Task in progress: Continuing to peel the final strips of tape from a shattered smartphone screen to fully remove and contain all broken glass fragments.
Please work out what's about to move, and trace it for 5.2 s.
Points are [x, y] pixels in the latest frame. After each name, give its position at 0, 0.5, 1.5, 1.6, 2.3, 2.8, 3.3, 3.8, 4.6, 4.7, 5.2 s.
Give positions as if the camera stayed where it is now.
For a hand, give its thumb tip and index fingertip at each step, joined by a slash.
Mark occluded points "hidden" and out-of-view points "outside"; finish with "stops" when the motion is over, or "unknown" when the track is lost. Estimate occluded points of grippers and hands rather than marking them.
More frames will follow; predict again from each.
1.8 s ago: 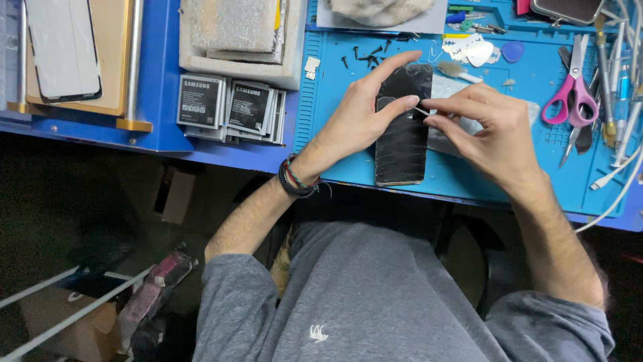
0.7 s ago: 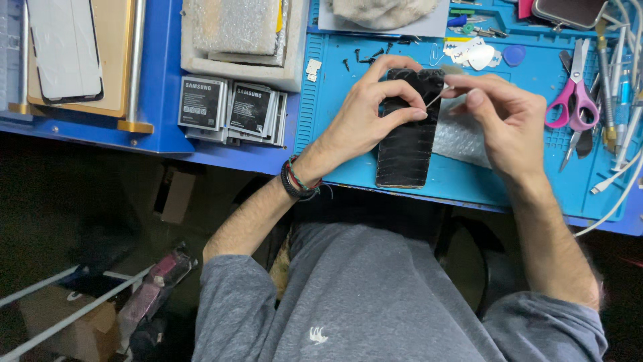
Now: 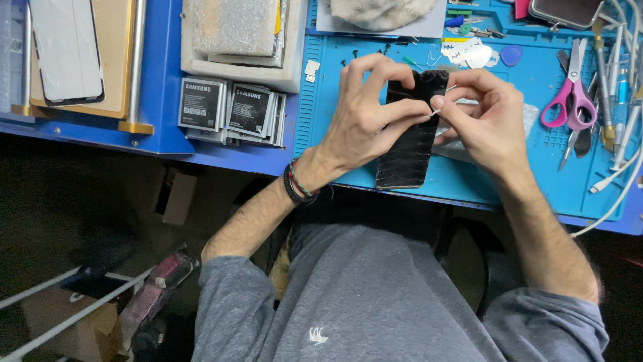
shattered black smartphone screen: [413, 130] [417, 128] [423, 126] [423, 126] [426, 123] [411, 118] [414, 116] [421, 115] [413, 126] stops
clear tape strip with glass fragments: [433, 113] [431, 104] [440, 114] [440, 114] [425, 109] [425, 102] [432, 105] [421, 103] [419, 115] [419, 114] [420, 119]
left hand: [429, 113]/[424, 106] [428, 102]/[420, 102] [431, 108]/[427, 108] [432, 107]/[425, 105] [417, 114]/[411, 115] [420, 99]/[417, 100] [422, 104]/[436, 103] [418, 92]/[412, 72] [420, 92]/[404, 95] stops
right hand: [433, 99]/[443, 84] [439, 91]/[446, 77] [447, 92]/[458, 81] [446, 93]/[456, 80] [454, 89]/[462, 73] [428, 109]/[424, 101] [420, 102]/[425, 99] [419, 102]/[428, 100] [422, 119]/[428, 125] [426, 119]/[432, 128] [428, 130]/[446, 135]

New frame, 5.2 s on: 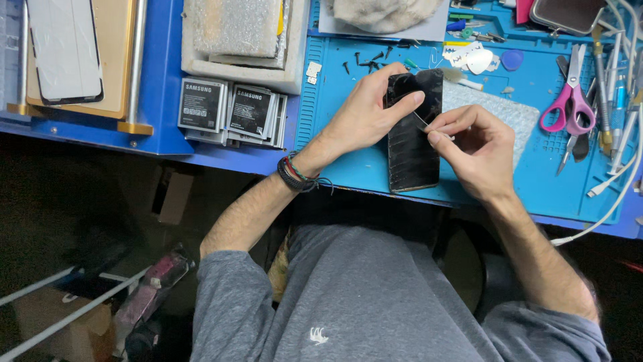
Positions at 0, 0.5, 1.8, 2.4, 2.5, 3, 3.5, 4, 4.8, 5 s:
clear tape strip with glass fragments: [422, 122] [419, 119] [421, 124] [408, 119] [408, 118] [411, 120] [415, 127] [405, 120] [412, 124] [412, 126]
left hand: [421, 94]/[408, 98] [418, 95]/[404, 95] [416, 95]/[405, 98] [414, 99]/[400, 102] [413, 99]/[402, 102] [414, 98]/[403, 101] [415, 96]/[406, 101] [409, 85]/[409, 101] stops
right hand: [429, 133]/[447, 138] [413, 141]/[420, 122] [431, 129]/[444, 138] [402, 122]/[434, 96] [406, 119]/[419, 101] [420, 122]/[423, 128] [423, 132]/[431, 135] [394, 126]/[413, 112] [417, 131]/[426, 131] [418, 132]/[429, 135]

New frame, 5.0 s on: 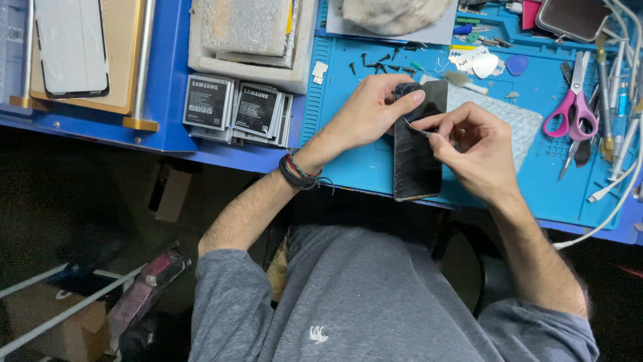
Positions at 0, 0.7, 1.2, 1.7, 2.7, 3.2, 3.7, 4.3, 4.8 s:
clear tape strip with glass fragments: [418, 129] [408, 122] [409, 122] [412, 124] [410, 125] [408, 120] [412, 123] [424, 133] [429, 125]
left hand: [415, 92]/[420, 102] [418, 101]/[421, 111] [417, 101]/[420, 111] [416, 100]/[422, 109] [417, 101]/[421, 110] [418, 102]/[419, 112] [418, 106]/[422, 110] [414, 104]/[421, 106] [422, 99]/[427, 105]
right hand: [424, 135]/[435, 138] [400, 125]/[425, 106] [409, 125]/[413, 120] [419, 128]/[423, 126] [407, 132]/[419, 121] [410, 120]/[416, 120] [415, 124]/[421, 126] [428, 130]/[438, 131] [429, 135]/[439, 111]

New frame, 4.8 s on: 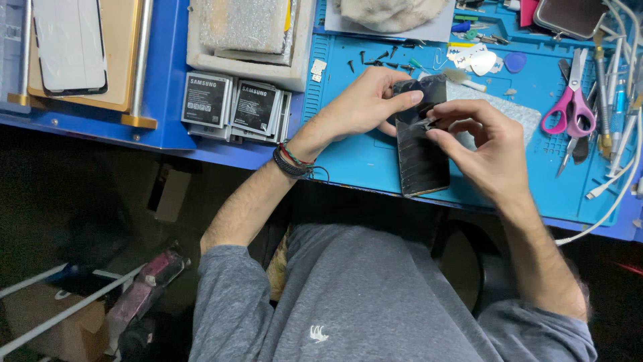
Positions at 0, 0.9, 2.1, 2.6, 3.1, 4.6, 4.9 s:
left hand: [421, 97]/[426, 103] [422, 99]/[427, 104] [421, 102]/[429, 97] [422, 103]/[430, 96] [431, 107]/[436, 111] [427, 154]/[419, 126] [427, 151]/[418, 129]
right hand: [428, 133]/[438, 109] [438, 105]/[441, 104] [429, 127]/[439, 131] [446, 131]/[452, 129] [444, 122]/[469, 103] [437, 127]/[433, 123] [433, 131]/[439, 115]

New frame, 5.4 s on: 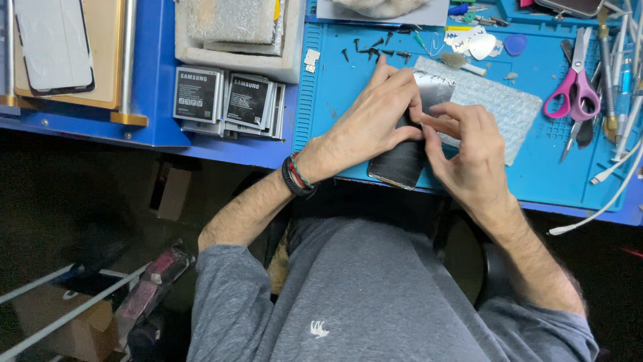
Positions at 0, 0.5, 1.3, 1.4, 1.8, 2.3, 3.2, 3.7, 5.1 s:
shattered black smartphone screen: [412, 128] [407, 128] [413, 128] [413, 130] [416, 125] [426, 116] [424, 115] [423, 115] [419, 107]
clear tape strip with glass fragments: [422, 125] [416, 122] [422, 124] [423, 125] [429, 117] [426, 109] [423, 106] stops
left hand: [424, 137]/[413, 116] [421, 132]/[415, 121] [423, 119]/[414, 126] [419, 115]/[409, 124] [425, 107]/[414, 121] [428, 111]/[414, 100] [423, 105]/[420, 112] [416, 105]/[409, 111] [420, 107]/[412, 90]
right hand: [431, 125]/[437, 110] [416, 118]/[445, 113] [418, 119]/[442, 116] [422, 120]/[443, 113] [441, 132]/[447, 112] [454, 117]/[451, 101] [453, 103]/[447, 92] [451, 103]/[444, 92] [441, 111]/[444, 100]

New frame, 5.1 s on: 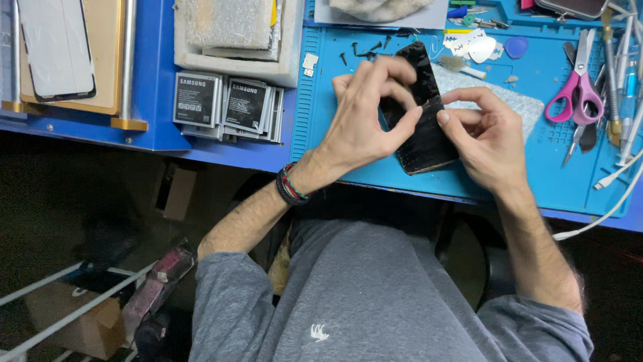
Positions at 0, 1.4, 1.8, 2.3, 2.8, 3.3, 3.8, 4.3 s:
shattered black smartphone screen: [418, 110] [421, 101] [424, 103] [410, 108] [420, 117] [434, 114] [420, 113] [408, 120]
clear tape strip with glass fragments: [421, 106] [408, 99] [407, 88] [419, 90] [428, 108] [439, 106] [426, 108] [438, 106]
left hand: [418, 110]/[409, 94] [413, 126]/[416, 92] [402, 90]/[404, 84] [416, 95]/[417, 87] [416, 117]/[434, 102] [407, 94]/[421, 86] [413, 80]/[427, 73] [403, 83]/[410, 85]
right hand: [441, 114]/[443, 103] [449, 112]/[453, 102] [452, 111]/[456, 103] [445, 133]/[426, 117] [413, 119]/[431, 101] [436, 101]/[441, 110] [426, 105]/[431, 104] [433, 108]/[438, 106]

